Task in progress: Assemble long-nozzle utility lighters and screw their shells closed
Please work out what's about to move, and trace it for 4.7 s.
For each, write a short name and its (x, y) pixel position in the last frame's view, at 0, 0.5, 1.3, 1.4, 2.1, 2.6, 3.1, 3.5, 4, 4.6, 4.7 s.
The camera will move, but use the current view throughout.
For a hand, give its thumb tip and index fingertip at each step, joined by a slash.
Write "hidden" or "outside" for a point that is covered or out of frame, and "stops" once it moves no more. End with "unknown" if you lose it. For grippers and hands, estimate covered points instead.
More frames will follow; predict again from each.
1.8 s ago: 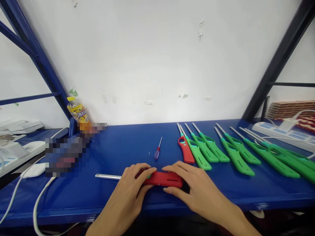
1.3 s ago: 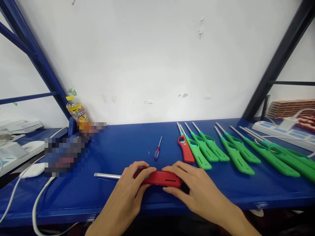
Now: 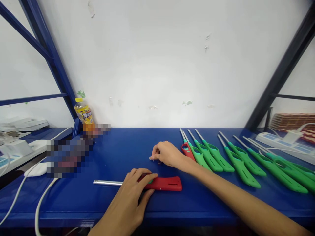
small purple-handled screwdriver: (159, 161) (159, 161) (159, 161) (159, 161) (159, 161) (159, 161) (159, 161) (159, 161) (174, 159) (195, 157) (192, 158)
tiny silver screw: (151, 159) (151, 154) (179, 176) (178, 177) (177, 179) (176, 180) (177, 181) stops
right hand: (149, 159)/(153, 158) (151, 152)/(153, 156) (180, 172)/(182, 170) (178, 174)/(180, 171) (176, 175)/(177, 174) (179, 181)/(176, 183) (180, 181)/(177, 181) (186, 178)/(180, 174) (163, 158)/(157, 160) (195, 158)/(196, 142) (193, 158)/(193, 143)

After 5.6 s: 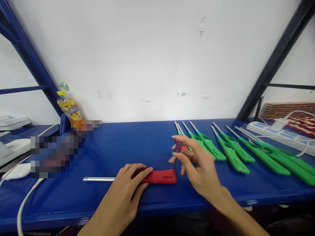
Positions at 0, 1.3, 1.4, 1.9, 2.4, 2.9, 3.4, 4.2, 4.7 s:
small purple-handled screwdriver: (177, 152) (176, 154) (177, 154) (181, 153) (183, 155) (184, 159) (182, 157) stops
right hand: (177, 153)/(173, 139) (178, 152)/(169, 141) (172, 153)/(168, 142) (181, 145)/(169, 137) (185, 139)/(174, 149) (182, 147)/(177, 156) (175, 145)/(177, 153) (174, 150)/(189, 148) (179, 142)/(188, 148)

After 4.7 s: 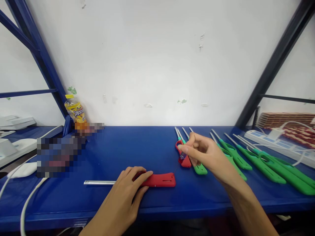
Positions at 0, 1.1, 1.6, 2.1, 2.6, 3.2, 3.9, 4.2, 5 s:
red long-nozzle lighter: (142, 181) (142, 181) (142, 181) (156, 158) (153, 164) (160, 161) (169, 157) (170, 156) (174, 157)
small purple-handled screwdriver: (181, 159) (179, 160) (179, 163) (176, 163) (177, 162) (176, 164) (176, 157) (175, 159) (178, 157)
left hand: (145, 184)/(154, 173) (145, 183)/(155, 172) (144, 183)/(155, 173) (139, 177)/(143, 171) (138, 182)/(147, 175) (137, 183)/(146, 176) (139, 179)/(145, 178) (140, 178)/(146, 175) (141, 179)/(146, 176)
right hand: (178, 146)/(187, 153) (180, 148)/(178, 155) (173, 158)/(187, 160) (168, 156)/(186, 161) (173, 153)/(174, 152) (173, 153)/(174, 159) (178, 142)/(169, 146) (170, 148)/(173, 154) (178, 145)/(175, 152)

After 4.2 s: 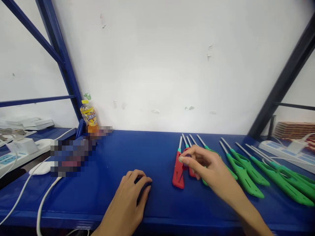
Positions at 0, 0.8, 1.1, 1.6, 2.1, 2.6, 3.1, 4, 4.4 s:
red long-nozzle lighter: (179, 164) (183, 165) (183, 164) (184, 164) (175, 163) (176, 163) (178, 163) (176, 159) (181, 156)
small purple-handled screwdriver: (185, 167) (187, 166) (187, 165) (192, 167) (191, 169) (188, 166) (185, 163) (145, 164) (144, 164)
left hand: (148, 185)/(154, 182) (149, 185)/(153, 183) (150, 185)/(153, 181) (150, 185)/(153, 182) (149, 185)/(154, 182) (150, 185)/(153, 183) (149, 185)/(153, 181) (146, 181)/(150, 168) (145, 181)/(150, 169)
right hand: (180, 156)/(182, 162) (187, 153)/(185, 160) (179, 159)/(195, 169) (182, 167)/(196, 174) (191, 164)/(190, 174) (178, 163)/(193, 172) (177, 159)/(189, 168) (164, 175)/(165, 172) (169, 167)/(170, 163)

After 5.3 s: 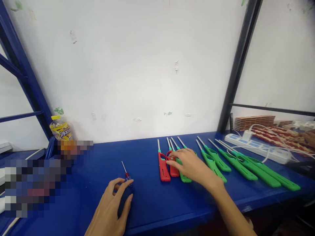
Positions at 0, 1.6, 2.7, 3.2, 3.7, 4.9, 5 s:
red long-nozzle lighter: (162, 163) (162, 162) (152, 173) (139, 188) (140, 191) (132, 196) (132, 196)
red long-nozzle lighter: (172, 159) (170, 157) (156, 164) (140, 176) (143, 175) stops
small purple-handled screwdriver: (127, 176) (127, 175) (127, 178) (116, 190) (147, 179) (164, 171) (164, 172)
left hand: (128, 193)/(132, 181) (130, 194)/(134, 184) (142, 210)/(139, 180) (131, 194)/(135, 191) unknown
right hand: (168, 160)/(170, 160) (159, 170)/(161, 164) (157, 185)/(152, 172) (157, 203)/(142, 192) (151, 193)/(131, 191) (148, 170)/(157, 172) (148, 171)/(159, 175)

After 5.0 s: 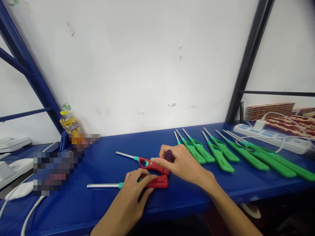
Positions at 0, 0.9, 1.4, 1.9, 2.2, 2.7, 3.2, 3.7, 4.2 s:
right hand: (152, 160)/(163, 164) (153, 156)/(168, 164) (156, 151)/(168, 163) (157, 150)/(163, 155) (154, 159)/(158, 161) (159, 151)/(158, 155) (163, 148)/(157, 152) (162, 147)/(160, 151) (166, 141)/(159, 145)

